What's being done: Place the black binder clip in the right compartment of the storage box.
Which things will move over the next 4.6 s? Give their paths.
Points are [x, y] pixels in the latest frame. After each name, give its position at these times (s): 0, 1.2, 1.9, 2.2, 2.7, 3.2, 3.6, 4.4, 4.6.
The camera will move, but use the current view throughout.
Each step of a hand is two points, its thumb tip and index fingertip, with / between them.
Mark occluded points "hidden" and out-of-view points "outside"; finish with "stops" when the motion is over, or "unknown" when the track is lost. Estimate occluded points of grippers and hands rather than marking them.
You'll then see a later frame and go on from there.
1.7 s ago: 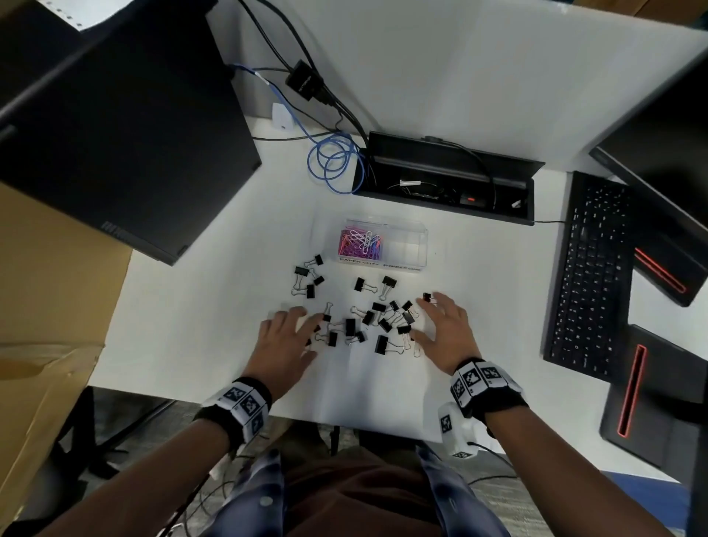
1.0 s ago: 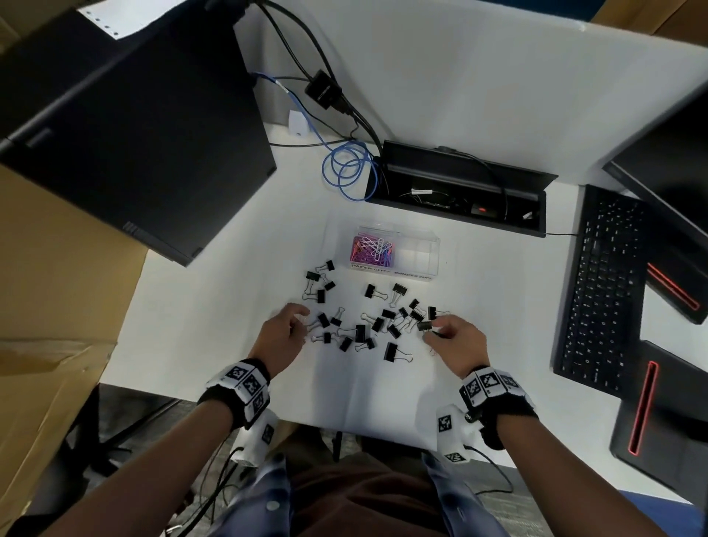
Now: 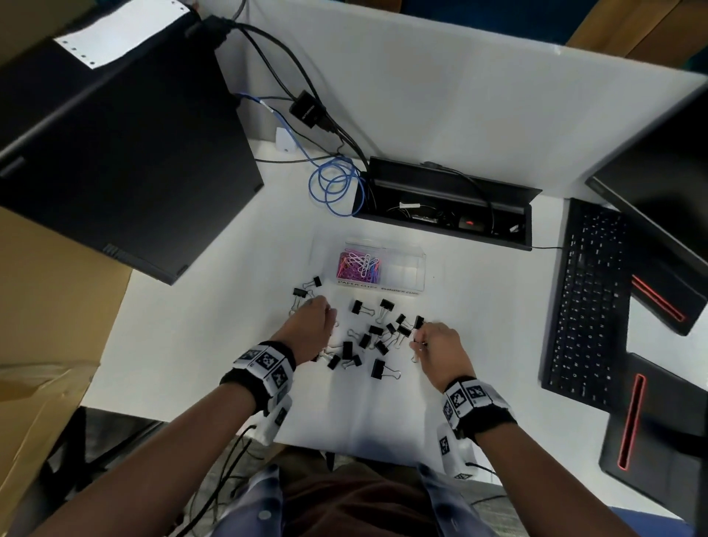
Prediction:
black binder clip: [404, 330] [404, 330] [404, 330] [404, 330] [404, 330] [404, 328] [411, 329] [437, 289] [429, 272]
left hand: [332, 309]/[325, 319] [354, 320]/[344, 316] [338, 281]/[343, 277] [306, 304]/[295, 297] [309, 302]/[313, 284] [314, 292]/[312, 283] [299, 306]/[296, 302] [397, 259]/[391, 274] [397, 254]/[395, 253]
right hand: [415, 344]/[417, 344] [419, 309]/[425, 325] [431, 286]/[427, 278] [416, 331]/[422, 317] [424, 331]/[431, 319] [398, 330]/[404, 324] [410, 328]/[414, 318] [424, 278]/[426, 287] [420, 265]/[421, 263]

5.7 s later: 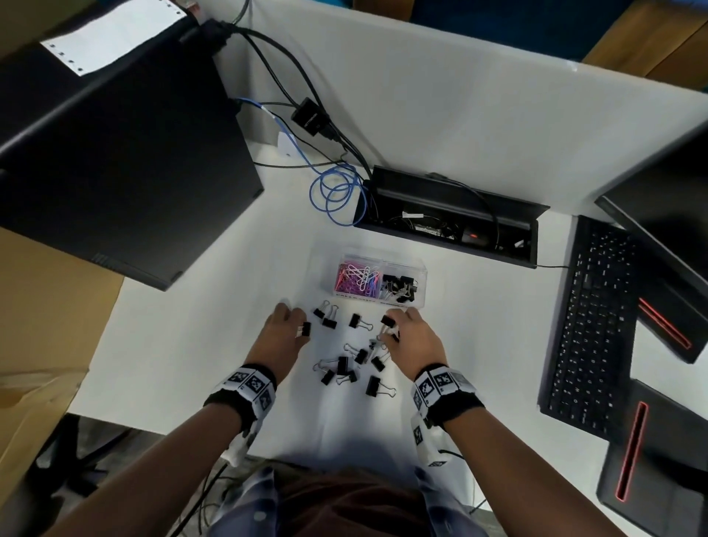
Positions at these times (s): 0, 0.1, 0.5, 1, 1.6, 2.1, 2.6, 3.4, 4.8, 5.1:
black binder clip: [388, 321] [391, 323] [399, 328] [400, 335] [407, 335] [395, 332] hidden hidden hidden hidden
black binder clip: [305, 329] [306, 328] [287, 313] [293, 317] hidden hidden hidden hidden hidden hidden
small black binder clip: [309, 370] [309, 370] [309, 370] [309, 370] [309, 370] [279, 356] hidden hidden hidden hidden
black binder clip: [378, 363] [378, 363] [378, 363] [378, 363] [378, 363] [378, 363] [367, 349] hidden hidden hidden
left hand: [304, 338]/[302, 321] [306, 335]/[300, 324] [287, 324]/[280, 327] [298, 317]/[291, 311] [259, 340]/[261, 347] [286, 362]/[277, 352] [276, 327]/[283, 339] [392, 268]/[400, 274] [310, 309]/[314, 315] [345, 315]/[337, 319]
right hand: [386, 333]/[388, 315] [384, 334]/[392, 322] [393, 333]/[403, 331] [415, 332]/[403, 325] [398, 340]/[399, 342] [383, 336]/[381, 323] [371, 356]/[364, 344] [421, 274]/[411, 273] [399, 332]/[401, 320] [405, 328]/[392, 330]

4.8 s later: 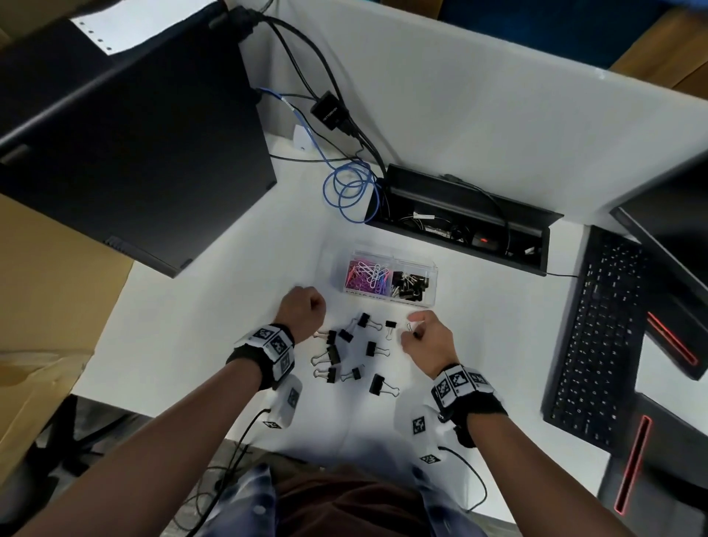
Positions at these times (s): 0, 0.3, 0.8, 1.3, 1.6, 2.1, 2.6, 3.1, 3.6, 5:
black binder clip: [364, 320] [364, 320] [364, 320] [364, 320] [364, 320] [364, 320] [364, 320] [364, 320] [372, 324] [435, 292]
left hand: [318, 304]/[321, 310] [353, 312]/[344, 316] [342, 321]/[338, 311] [409, 273]/[401, 275] [410, 265]/[405, 275] [347, 304]/[347, 301] [329, 344]/[330, 330] [323, 322]/[331, 329] [334, 350]/[321, 335] [389, 287]/[392, 292]
right hand: [406, 333]/[408, 321] [412, 328]/[399, 330] [393, 326]/[397, 328] [403, 327]/[414, 331] [429, 292]/[433, 303] [410, 283]/[404, 277] [398, 325]/[394, 318] [375, 356]/[377, 352] [395, 351]/[383, 330] [425, 283]/[419, 286]

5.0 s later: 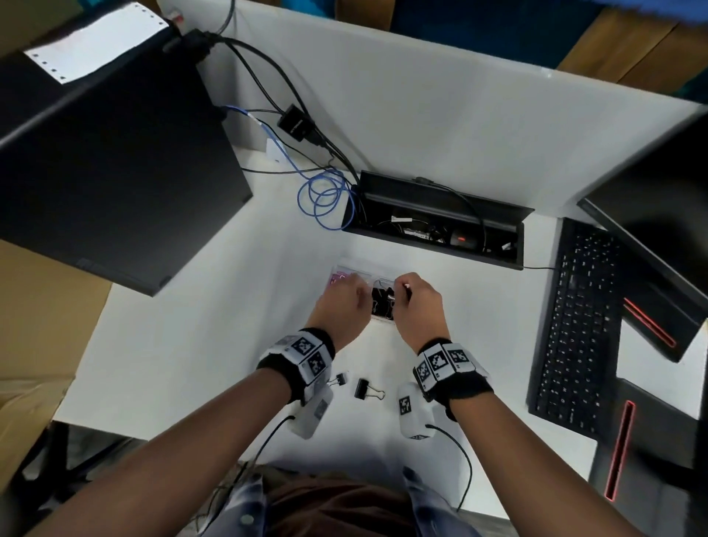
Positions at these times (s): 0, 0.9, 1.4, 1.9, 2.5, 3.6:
clear plastic storage box: [374, 297] [374, 297] [374, 297] [374, 297] [367, 297] [365, 349]
black binder clip: [362, 389] [368, 371] [378, 347] [413, 304] hidden hidden
left hand: [364, 290]/[367, 296] [314, 359]/[324, 363] [337, 367]/[328, 364] [382, 289]/[382, 303] [373, 294]/[369, 263] [320, 337]/[309, 309]
right hand: [400, 285]/[395, 287] [355, 380]/[360, 368] [370, 355]/[373, 345] [404, 305]/[412, 300] [370, 323]/[384, 270] [392, 332]/[404, 289]

